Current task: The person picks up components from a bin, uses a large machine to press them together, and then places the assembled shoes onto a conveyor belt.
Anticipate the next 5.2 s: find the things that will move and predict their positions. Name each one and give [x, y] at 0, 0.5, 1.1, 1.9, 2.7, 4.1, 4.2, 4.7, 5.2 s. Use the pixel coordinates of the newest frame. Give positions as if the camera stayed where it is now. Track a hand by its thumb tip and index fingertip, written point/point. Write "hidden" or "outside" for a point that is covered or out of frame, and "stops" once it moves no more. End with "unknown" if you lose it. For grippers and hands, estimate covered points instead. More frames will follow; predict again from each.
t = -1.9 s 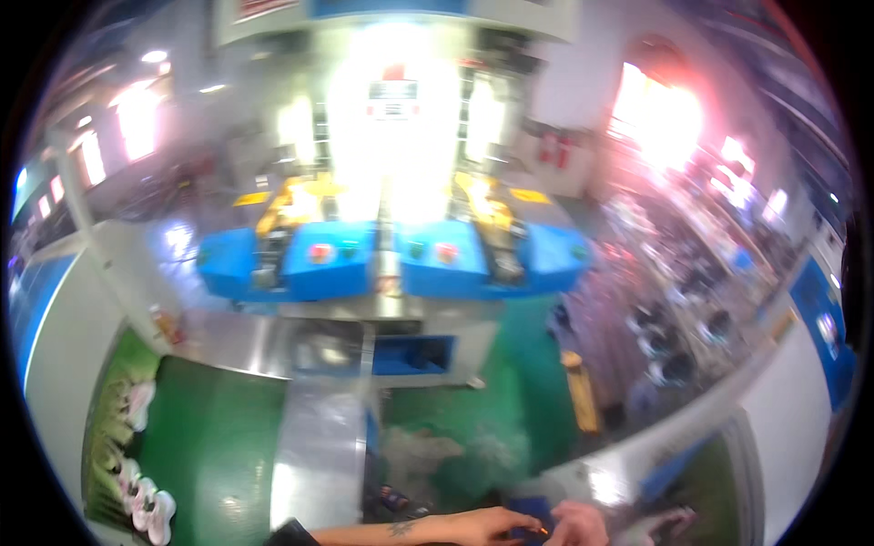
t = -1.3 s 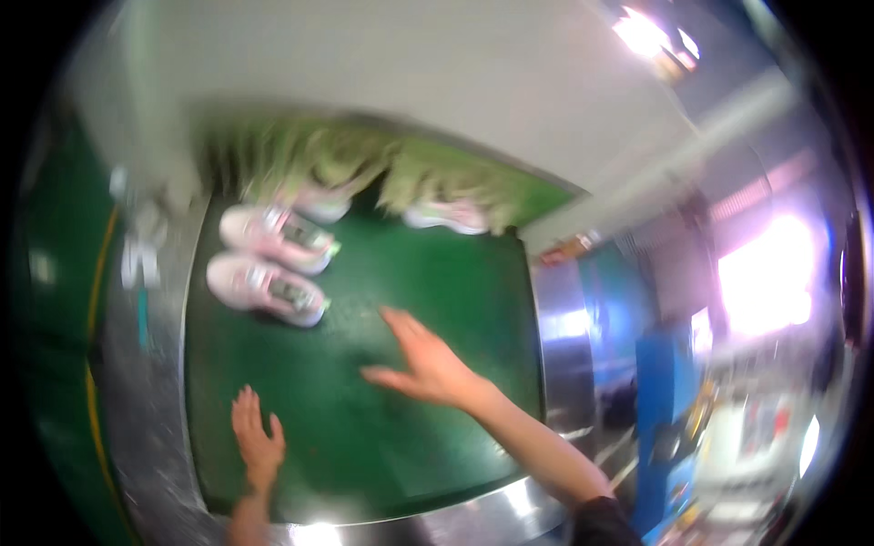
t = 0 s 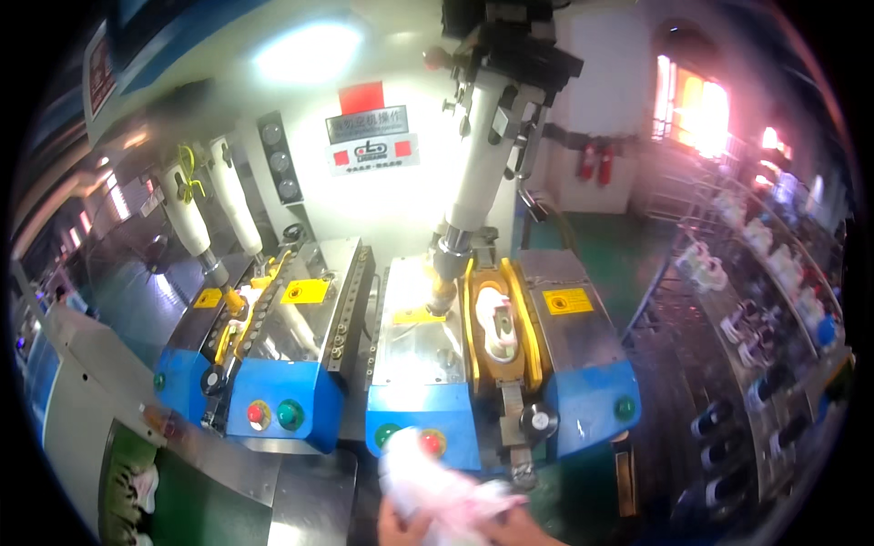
pink and white sneaker: [440, 494] [593, 419] [509, 319] [468, 299] [378, 297] stops
pink and white sneaker: [497, 322] [500, 310] [393, 421] [352, 525] outside hidden hidden hidden hidden
pink and white sneaker: [145, 487] [145, 487] [145, 487] [145, 487] [145, 487] [144, 531] outside [169, 529] [192, 443]
pink and white sneaker: [246, 300] [246, 300] [246, 300] [246, 300] [246, 300] [246, 300] [246, 300] [246, 300] [206, 312]
left hand: [427, 511]/[413, 491] [507, 314]/[487, 298] [398, 508]/[375, 466] [329, 543]/[333, 540] outside outside outside outside/[164, 529] [210, 327]/[200, 314]
right hand: [472, 523]/[474, 498] [600, 478]/[604, 458] [522, 303]/[516, 311] [478, 314]/[502, 290] outside [134, 532]/[134, 512] outside/[123, 540] outside/[166, 536] [172, 488]/[195, 478]

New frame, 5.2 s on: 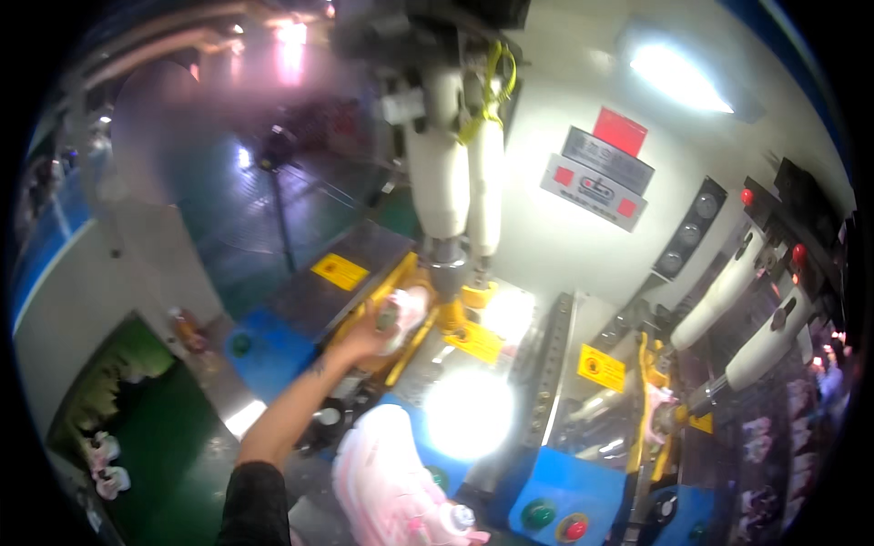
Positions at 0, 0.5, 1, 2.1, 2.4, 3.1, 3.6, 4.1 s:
pink and white sneaker: [396, 485] [399, 392] [425, 325] [407, 203] stops
pink and white sneaker: [402, 317] [308, 308] [225, 446] [305, 514] outside outside outside hidden
left hand: [393, 329]/[372, 302] [278, 333]/[288, 316] [227, 515]/[216, 499] outside/[271, 529] outside outside outside unknown
right hand: outside/[424, 533] [411, 418]/[426, 407] [414, 310]/[434, 302] [392, 534]/[417, 483] outside outside outside unknown

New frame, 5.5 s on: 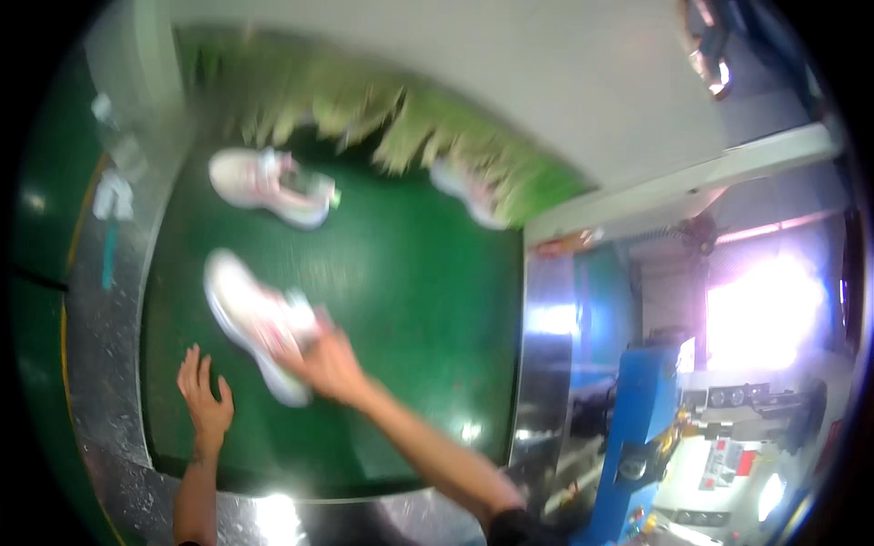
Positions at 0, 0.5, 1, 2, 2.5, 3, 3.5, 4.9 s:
pink and white sneaker: outside outside outside outside outside outside outside [481, 482]
pink and white sneaker: [262, 325] outside outside outside outside outside stops
pink and white sneaker: [468, 192] [468, 192] [468, 192] [468, 192] hidden hidden hidden [421, 319]
left hand: [217, 381]/[206, 358] outside/[519, 485] outside outside outside outside outside/[490, 541] [255, 394]/[243, 373]
right hand: [281, 355]/[302, 328] outside outside outside [603, 541]/[603, 544] [614, 543]/[630, 536] outside/[553, 543] [428, 335]/[453, 309]

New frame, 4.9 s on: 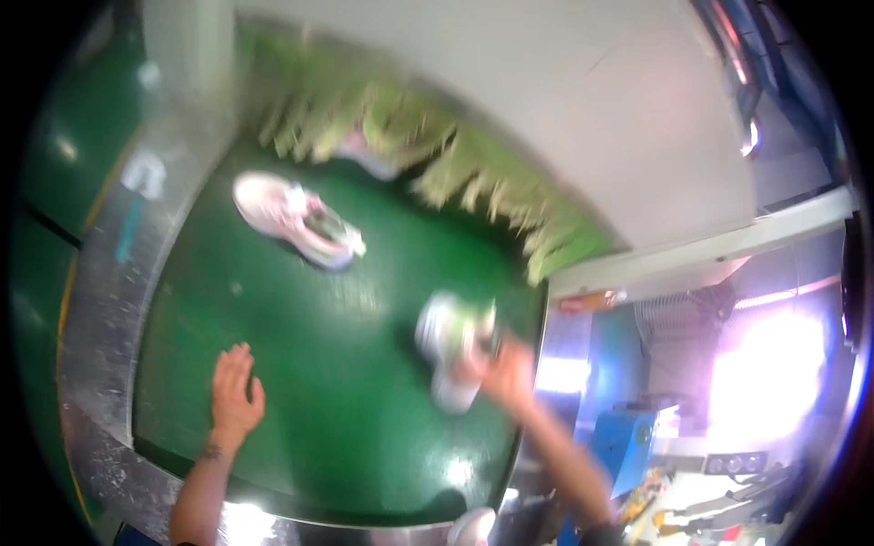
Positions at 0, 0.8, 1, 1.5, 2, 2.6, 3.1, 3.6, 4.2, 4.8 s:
pink and white sneaker: [472, 528] [472, 528] [472, 528] [472, 528] [472, 528] [472, 528] [472, 528] [472, 528] outside hidden
pink and white sneaker: [682, 497] [682, 497] [682, 497] [668, 499] [623, 414] [635, 488] outside outside outside hidden
pink and white sneaker: [455, 348] outside outside outside [660, 493] [687, 512] [717, 542] stops
left hand: [253, 383]/[246, 357] outside outside/[602, 537] [649, 481]/[651, 473] [560, 446]/[544, 410] [552, 514]/[550, 486] outside outside outside unknown
right hand: [458, 366]/[488, 344] outside outside outside [639, 479]/[635, 486] [648, 487]/[649, 491] outside outside outside unknown

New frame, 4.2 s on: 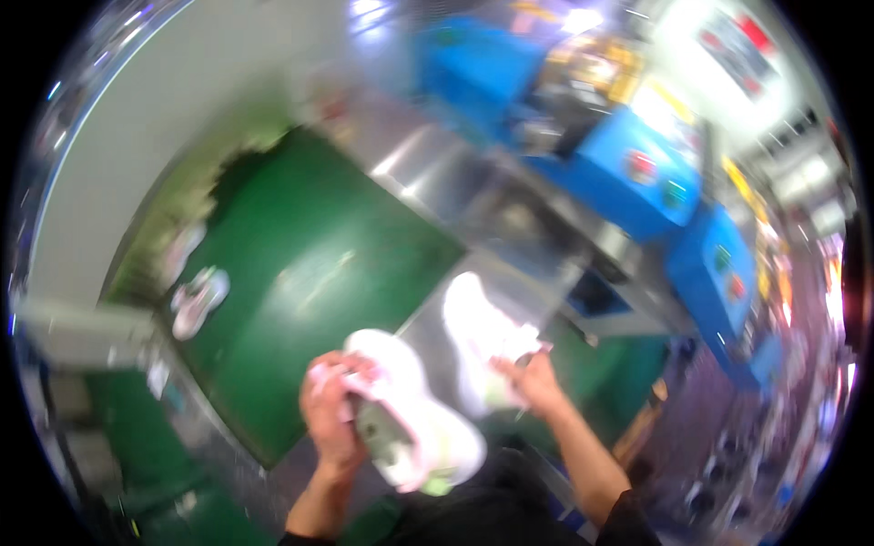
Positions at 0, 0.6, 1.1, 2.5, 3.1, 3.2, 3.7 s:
pink and white sneaker: [485, 344] outside outside hidden hidden hidden hidden
pink and white sneaker: [732, 192] [732, 192] [732, 192] [732, 192] [732, 192] [732, 192] [692, 293]
pink and white sneaker: [199, 302] hidden hidden [228, 424] hidden outside [748, 519]
left hand: [331, 383]/[353, 382] outside outside [183, 427]/[171, 423] outside/[337, 498] outside/[505, 544] [745, 329]/[739, 292]
right hand: [491, 371]/[499, 359] outside outside [245, 443]/[257, 408] outside outside/[566, 541] outside/[700, 544]

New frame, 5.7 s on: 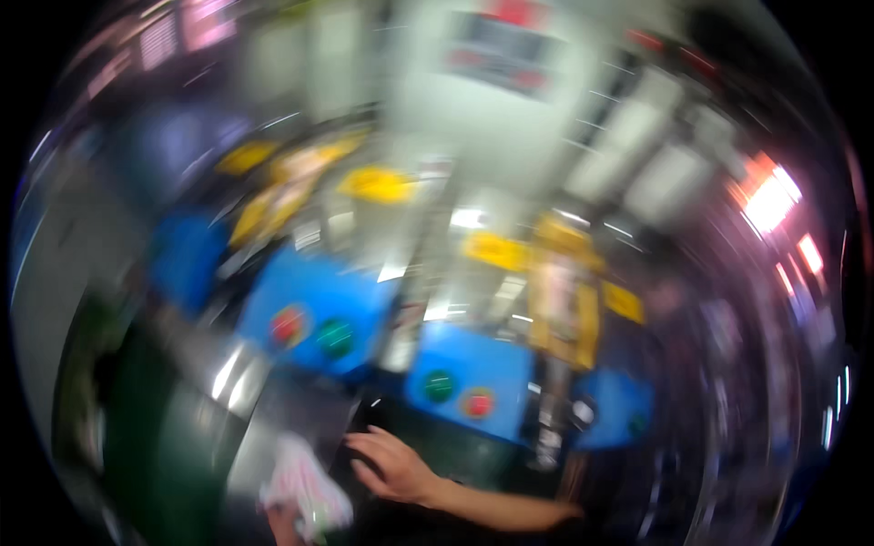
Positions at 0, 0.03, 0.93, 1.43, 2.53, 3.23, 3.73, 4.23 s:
pink and white sneaker: [306, 489] [307, 483] [290, 457] [289, 456] hidden [239, 466] [284, 483] hidden
pink and white sneaker: [298, 173] [298, 173] [298, 173] [298, 173] [323, 264] [245, 525] [238, 497] outside
left hand: [298, 502]/[289, 488] [297, 500]/[284, 485] [293, 453]/[303, 455] [272, 451]/[270, 441] [278, 286]/[280, 272] [203, 498]/[215, 490] [192, 455]/[209, 453] unknown
right hand: [358, 467]/[353, 445] [365, 474]/[361, 456] [316, 513]/[314, 503] [383, 509]/[381, 499] [370, 411]/[379, 373] [319, 497]/[341, 458] [310, 513]/[329, 490] unknown

